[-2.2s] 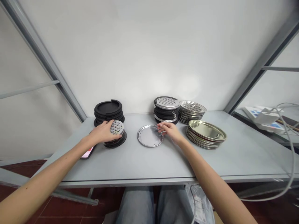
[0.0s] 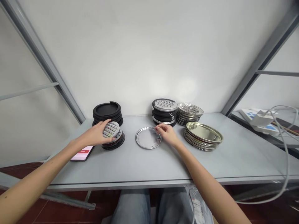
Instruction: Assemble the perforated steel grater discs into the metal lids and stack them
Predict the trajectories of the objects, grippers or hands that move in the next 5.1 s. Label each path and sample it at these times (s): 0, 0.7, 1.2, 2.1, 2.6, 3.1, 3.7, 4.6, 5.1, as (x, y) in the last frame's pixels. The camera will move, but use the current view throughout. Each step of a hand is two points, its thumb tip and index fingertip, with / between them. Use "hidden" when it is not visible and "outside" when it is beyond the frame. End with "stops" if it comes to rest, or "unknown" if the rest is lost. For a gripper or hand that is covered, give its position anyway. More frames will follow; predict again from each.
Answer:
plain silver metal lid: (149, 138) (149, 138) (149, 137) (197, 118) (208, 130) (203, 131) stops
black round plastic holder: (164, 108) (164, 108) (164, 108) (164, 108) (164, 108) (164, 108) (162, 107) (144, 136) (146, 136)
silver slotted metal lid: (165, 104) (165, 104) (165, 104) (165, 104) (165, 104) (165, 104) (163, 104) (146, 134) (150, 134)
left hand: (114, 138)/(111, 119) (118, 139)/(111, 119) (144, 148)/(148, 141) (132, 133)/(134, 127) (143, 143)/(145, 145) (142, 143)/(144, 147) (140, 140)/(140, 145) (141, 142)/(144, 134) (141, 140)/(144, 134)
right hand: (157, 127)/(156, 129) (156, 128)/(155, 130) (156, 130)/(154, 132) (198, 131)/(200, 126) (202, 137)/(198, 134) (197, 129)/(198, 124) (159, 113)/(161, 107) (149, 145)/(147, 135) (153, 142)/(149, 134)

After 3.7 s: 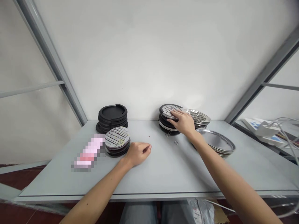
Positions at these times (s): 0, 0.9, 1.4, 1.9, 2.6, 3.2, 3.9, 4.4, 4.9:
black round plastic holder: (170, 113) (154, 143) (156, 143) (154, 140) (111, 102) (105, 109) (114, 110) (117, 111) (117, 111)
silver slotted metal lid: (172, 110) (156, 141) (160, 141) (174, 128) (163, 134) (162, 135) (156, 145) (154, 145) (154, 144)
gold-rimmed lid with grater disc: hidden hidden hidden (175, 131) (163, 138) (163, 139) hidden hidden hidden
left hand: (150, 147)/(149, 152) (151, 149)/(155, 141) (151, 147)/(155, 140) (147, 141)/(145, 136) (109, 112)/(109, 107) (95, 115)/(98, 114) (108, 118)/(110, 114) (154, 153)/(154, 137) (154, 157)/(154, 143)
right hand: (168, 119)/(170, 112) (161, 153)/(158, 142) (166, 150)/(160, 141) (195, 126)/(187, 126) (175, 135)/(171, 132) (174, 136)/(170, 134) (161, 159)/(157, 153) (157, 158)/(154, 145) (159, 158)/(155, 146)

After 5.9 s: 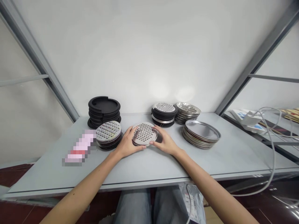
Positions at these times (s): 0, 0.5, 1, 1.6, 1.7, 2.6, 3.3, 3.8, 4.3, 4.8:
left hand: (145, 147)/(139, 127) (145, 147)/(139, 129) (145, 145)/(139, 129) (146, 148)/(139, 129) (145, 146)/(139, 128) (144, 141)/(135, 125) (144, 140)/(135, 122) (145, 143)/(138, 124) (146, 145)/(138, 124) (146, 144)/(135, 123)
right hand: (150, 143)/(152, 127) (150, 145)/(151, 129) (151, 142)/(151, 129) (150, 146)/(150, 133) (151, 143)/(151, 130) (151, 142)/(148, 132) (151, 141)/(148, 131) (149, 143)/(147, 133) stops

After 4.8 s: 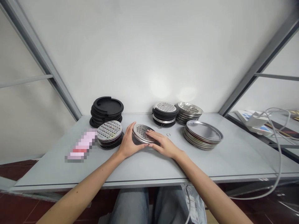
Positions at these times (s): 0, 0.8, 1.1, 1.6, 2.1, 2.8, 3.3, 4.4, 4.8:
black round plastic holder: (108, 105) (108, 105) (108, 105) (108, 105) (108, 105) (108, 105) (108, 105) (119, 110) (118, 107)
silver slotted metal lid: (145, 133) (146, 132) (146, 132) (150, 133) (150, 132) (148, 132) (147, 133) (151, 133) (151, 133)
left hand: (146, 144)/(136, 122) (147, 142)/(134, 122) (147, 142)/(135, 122) (145, 141)/(142, 130) (144, 141)/(144, 132) (144, 139)/(136, 124) (144, 138)/(136, 124) (125, 121)/(124, 119) (121, 116)/(120, 117)
right hand: (150, 146)/(146, 133) (150, 142)/(146, 132) (150, 142)/(146, 133) (151, 146)/(148, 132) (151, 143)/(147, 133) (152, 141)/(148, 131) (153, 140)/(149, 132) (153, 143)/(151, 133) (152, 144)/(151, 134)

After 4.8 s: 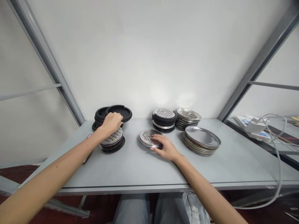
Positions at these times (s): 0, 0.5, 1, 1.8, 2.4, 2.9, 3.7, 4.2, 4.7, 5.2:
black round plastic holder: (119, 113) (110, 110) (111, 111) (110, 110) (110, 111) (137, 124) stops
left hand: (122, 122)/(121, 122) (115, 116)/(115, 114) (114, 113)/(114, 112) (113, 119)/(113, 116) (119, 117)/(119, 114) (148, 144)/(147, 135) (147, 150)/(147, 138) (148, 149)/(144, 133) (150, 150)/(139, 125) (154, 155)/(142, 126)
right hand: (151, 149)/(151, 139) (151, 150)/(150, 139) (151, 151)/(150, 140) (150, 153)/(150, 141) (150, 153)/(150, 142) (151, 149)/(150, 139) (150, 152)/(149, 141) (151, 149)/(149, 139) (150, 151)/(149, 135) (149, 150)/(149, 132)

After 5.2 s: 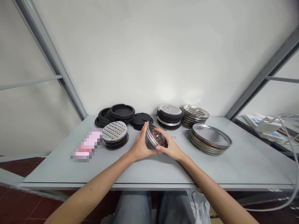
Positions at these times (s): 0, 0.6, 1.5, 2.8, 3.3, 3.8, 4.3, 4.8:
silver slotted metal lid: (157, 136) (156, 135) (164, 129) hidden (198, 108) (197, 109) stops
left hand: (160, 153)/(147, 122) (160, 151)/(143, 121) (153, 148)/(147, 140) (154, 153)/(150, 144) (153, 151)/(150, 143) (153, 153)/(151, 144) (152, 144)/(151, 137) (153, 155)/(152, 134)
right hand: (155, 147)/(155, 129) (156, 144)/(154, 133) (176, 127)/(166, 125) unknown

